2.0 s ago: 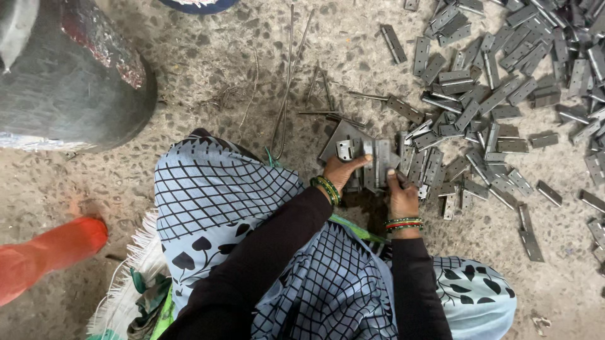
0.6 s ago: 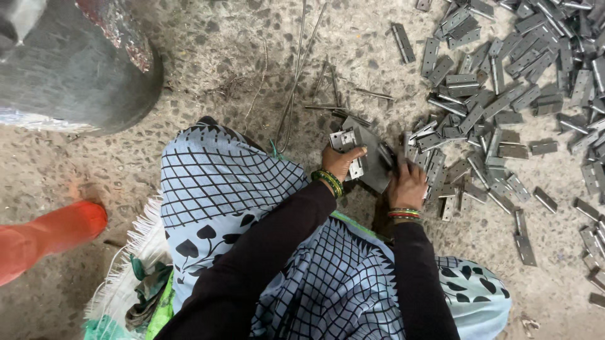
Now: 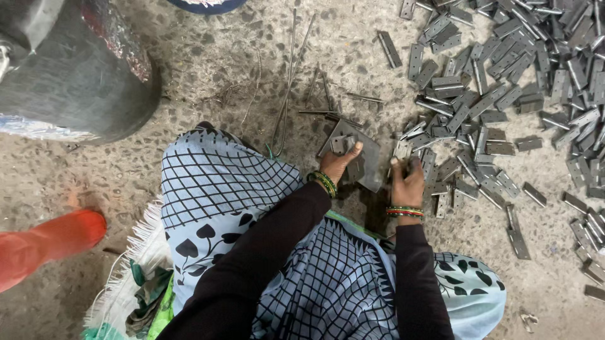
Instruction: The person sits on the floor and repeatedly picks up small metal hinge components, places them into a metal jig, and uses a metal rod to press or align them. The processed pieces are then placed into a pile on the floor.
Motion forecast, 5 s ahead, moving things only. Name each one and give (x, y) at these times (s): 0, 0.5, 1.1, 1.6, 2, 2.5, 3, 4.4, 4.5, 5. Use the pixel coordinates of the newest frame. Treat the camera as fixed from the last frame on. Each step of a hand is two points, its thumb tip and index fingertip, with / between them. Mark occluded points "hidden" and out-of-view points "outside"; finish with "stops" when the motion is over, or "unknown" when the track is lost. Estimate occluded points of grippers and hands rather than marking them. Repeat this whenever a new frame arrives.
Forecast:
metal rod: hidden (392, 168) (508, 129) (387, 160) (368, 168) (488, 201) (397, 169) (472, 203) stops
stack of metal hinges: (347, 153) (373, 150) (367, 157) (369, 155) (369, 159) (369, 158) (353, 149) hidden hidden hidden
left hand: (360, 150)/(337, 168) (380, 166)/(377, 144) (371, 172)/(375, 150) (372, 172)/(373, 149) (373, 174)/(376, 150) (374, 173)/(379, 149) (368, 153)/(362, 142) unknown
right hand: (392, 160)/(406, 157) (389, 186)/(409, 179) (489, 179)/(466, 176) (399, 194)/(391, 204) (386, 190)/(382, 203) (445, 211)/(427, 205) (394, 201)/(399, 191) (474, 193)/(482, 190) (476, 194)/(483, 194) (465, 157)/(492, 140)

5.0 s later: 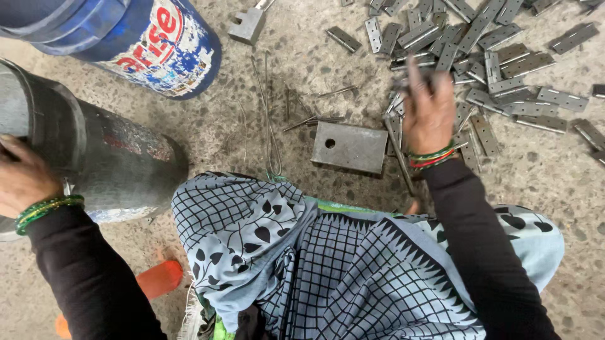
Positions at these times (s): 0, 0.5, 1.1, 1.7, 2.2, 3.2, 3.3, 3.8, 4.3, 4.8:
grey metal hinge: (414, 83) (371, 147) (374, 145) hidden hidden hidden hidden hidden hidden hidden
grey metal hinge: hidden hidden hidden hidden (423, 89) (335, 154) (337, 159) (335, 158) (340, 158) hidden
left hand: (8, 143)/(14, 154) (194, 145)/(186, 130) (327, 158)/(329, 154) (325, 156)/(324, 153) (318, 149)/(324, 147) (331, 157)/(326, 160) (331, 157)/(326, 161) (330, 157)/(327, 153) (330, 156)/(323, 155) (318, 143)/(331, 148)
right hand: (405, 98)/(406, 72) (376, 155)/(382, 136) (376, 157)/(392, 145) (406, 125)/(425, 118) (419, 108)/(436, 97) (339, 169)/(348, 158) (340, 168)/(348, 160) (341, 166)/(344, 161) (347, 162)/(353, 162) (336, 159)/(334, 152)

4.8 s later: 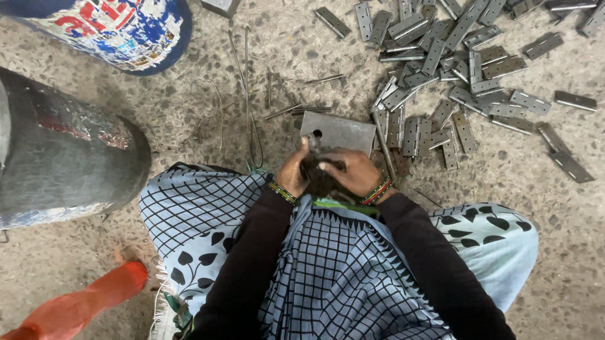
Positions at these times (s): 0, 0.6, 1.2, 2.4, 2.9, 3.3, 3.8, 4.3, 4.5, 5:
stack of metal hinges: (312, 157) (306, 159) (308, 155) (304, 145) (311, 151) (306, 142) (306, 146) stops
left hand: (307, 142)/(320, 146) (307, 143)/(316, 144) (310, 150)/(317, 147) (322, 152)/(318, 155) (319, 146)/(317, 153) (318, 149)/(320, 151) (317, 146)/(319, 143) (321, 151)/(318, 148) stops
right hand: (328, 160)/(325, 152) (407, 136)/(425, 136) (420, 143)/(463, 140) (335, 157)/(338, 155) (338, 161)/(342, 153) (361, 150)/(350, 151) (383, 170)/(362, 179) (379, 158)/(366, 161) (385, 153)/(377, 154) (374, 153)/(377, 150)

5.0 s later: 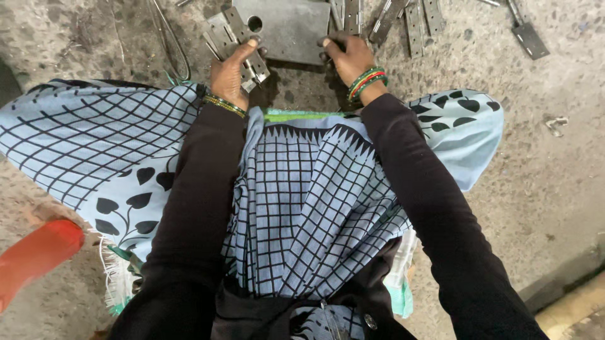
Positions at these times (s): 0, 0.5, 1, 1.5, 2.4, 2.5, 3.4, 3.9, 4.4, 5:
metal rod: (337, 16) (337, 16) (337, 16) outside (296, 43) (301, 10) (336, 34) (337, 44) stops
stack of metal hinges: (235, 47) (232, 50) (263, 40) (272, 42) (271, 42) (274, 36) (229, 31) hidden hidden hidden
left hand: (252, 47)/(244, 43) (249, 42)/(240, 36) (285, 46)/(275, 26) (288, 51)/(281, 31) (288, 50)/(276, 22) (288, 51)/(283, 29) (228, 20)/(224, 9) outside unknown
right hand: (325, 44)/(329, 41) (362, 48)/(385, 33) (343, 71)/(359, 54) (383, 31)/(372, 25) (314, 73)/(324, 86) (330, 62)/(339, 85) (341, 59)/(357, 58) (352, 24)/(375, 6) (367, 21)/(378, 16) (317, 34)/(327, 36)

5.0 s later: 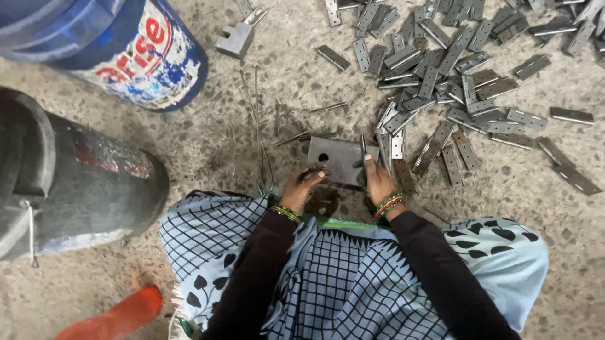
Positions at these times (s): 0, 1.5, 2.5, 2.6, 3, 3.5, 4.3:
grey metal hinge: hidden hidden (329, 174) (327, 174) (327, 172) (325, 172) (348, 156)
left hand: (322, 173)/(323, 165) (310, 160)/(316, 158) (326, 175)/(324, 172) (324, 173)/(323, 171) (325, 174)/(320, 173) (323, 174)/(317, 171) (322, 167)/(316, 165)
right hand: (367, 159)/(375, 160) (410, 158)/(438, 160) (334, 187)/(331, 168) (331, 188)/(328, 168) (336, 184)/(336, 179) (332, 186)/(332, 185) (348, 163)/(351, 163)

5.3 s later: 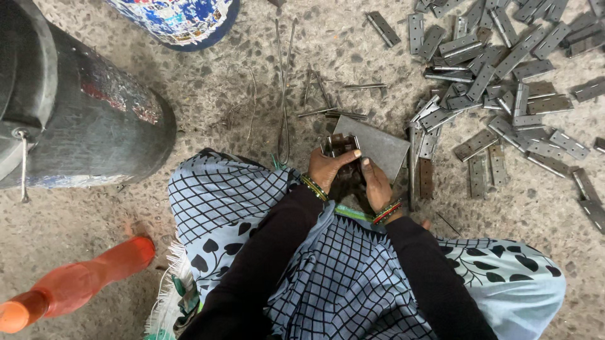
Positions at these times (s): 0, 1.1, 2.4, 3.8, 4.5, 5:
stack of dark metal hinges: (340, 151) (336, 152) hidden (341, 172) (356, 173) (357, 169)
grey metal hinge: (358, 153) (357, 147) outside hidden hidden hidden
rusty metal hinge: (425, 178) (425, 178) hidden hidden (396, 147) (376, 163)
left hand: (357, 154)/(351, 145) (355, 149)/(351, 142) (312, 200)/(317, 199) (339, 154)/(347, 152) (364, 159)/(365, 155) (372, 166)/(365, 163)
right hand: (368, 160)/(360, 157) (368, 161)/(367, 163) outside (437, 175)/(449, 182) (396, 168)/(402, 163) (387, 174)/(386, 173)

